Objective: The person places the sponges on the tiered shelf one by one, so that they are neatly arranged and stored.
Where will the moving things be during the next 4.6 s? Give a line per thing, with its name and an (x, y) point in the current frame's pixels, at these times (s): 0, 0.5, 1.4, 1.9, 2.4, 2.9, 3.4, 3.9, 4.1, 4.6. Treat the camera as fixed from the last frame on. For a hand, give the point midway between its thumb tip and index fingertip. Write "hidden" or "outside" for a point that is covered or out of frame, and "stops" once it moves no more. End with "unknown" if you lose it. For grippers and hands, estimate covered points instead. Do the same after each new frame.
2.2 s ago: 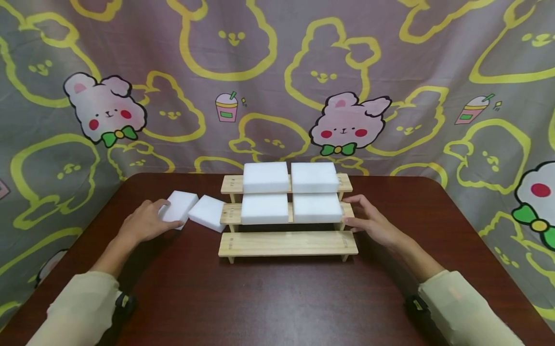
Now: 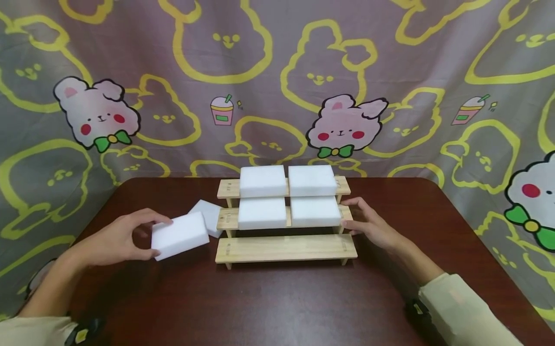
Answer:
white rectangular sponge: (180, 235) (182, 243) (201, 258) (217, 259) (232, 260) (245, 259) (254, 258) (266, 258) (271, 256) (286, 256)
left hand: (164, 240) (168, 247) (188, 259) (204, 262) (216, 265) (228, 264) (238, 264) (249, 263) (254, 263) (268, 262)

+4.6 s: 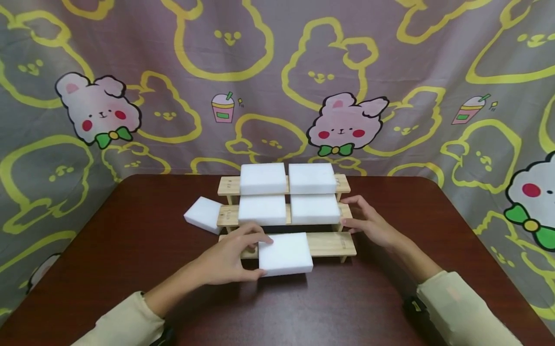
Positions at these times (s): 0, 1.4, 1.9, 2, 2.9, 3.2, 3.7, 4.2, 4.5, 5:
white rectangular sponge: (285, 254) (301, 252) (301, 253) (301, 252) (308, 245) (310, 243) (314, 241) stops
left hand: (268, 259) (284, 258) (284, 257) (285, 257) (292, 250) (295, 248) (300, 247) (302, 245) (301, 245) (278, 249)

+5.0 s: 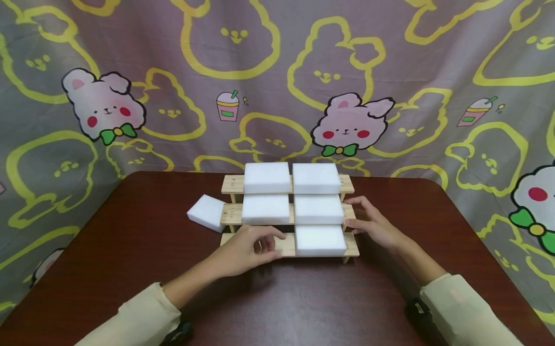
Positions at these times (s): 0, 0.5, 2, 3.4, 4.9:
white rectangular sponge: (207, 212) (207, 212) (209, 212) (200, 222) (191, 223)
left hand: (282, 248) (247, 239) (202, 210) (190, 226) (180, 227)

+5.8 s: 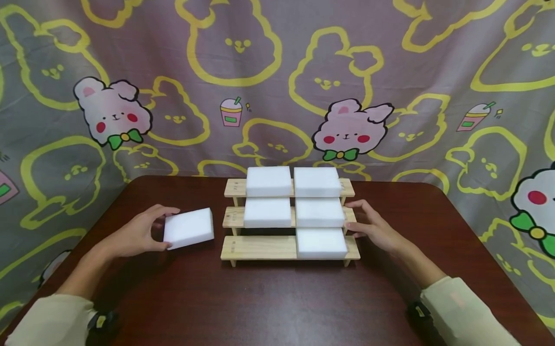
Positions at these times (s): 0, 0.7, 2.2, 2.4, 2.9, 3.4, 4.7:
white rectangular sponge: (188, 229) (187, 230) (193, 239) (191, 238) (202, 248) (222, 252) (255, 251)
left hand: (175, 231) (174, 234) (178, 245) (175, 245) (187, 252) (208, 255) (240, 257)

